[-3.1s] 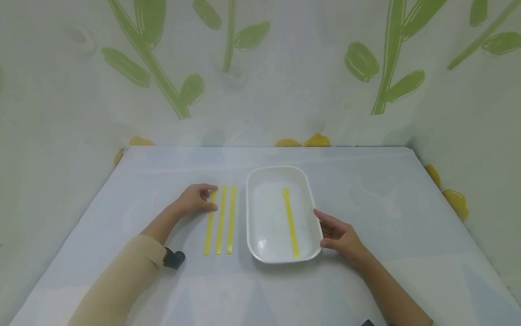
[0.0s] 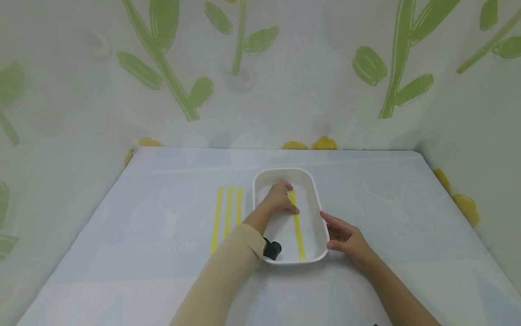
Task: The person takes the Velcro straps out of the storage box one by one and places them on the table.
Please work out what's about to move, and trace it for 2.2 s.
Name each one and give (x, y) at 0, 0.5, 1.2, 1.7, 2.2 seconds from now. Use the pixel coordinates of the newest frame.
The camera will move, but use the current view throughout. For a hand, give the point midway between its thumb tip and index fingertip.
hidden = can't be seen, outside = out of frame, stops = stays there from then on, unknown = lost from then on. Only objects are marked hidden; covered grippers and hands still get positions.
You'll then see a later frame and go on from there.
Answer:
yellow Velcro strap: (297, 225) (300, 226) (301, 223) (303, 217) (296, 205)

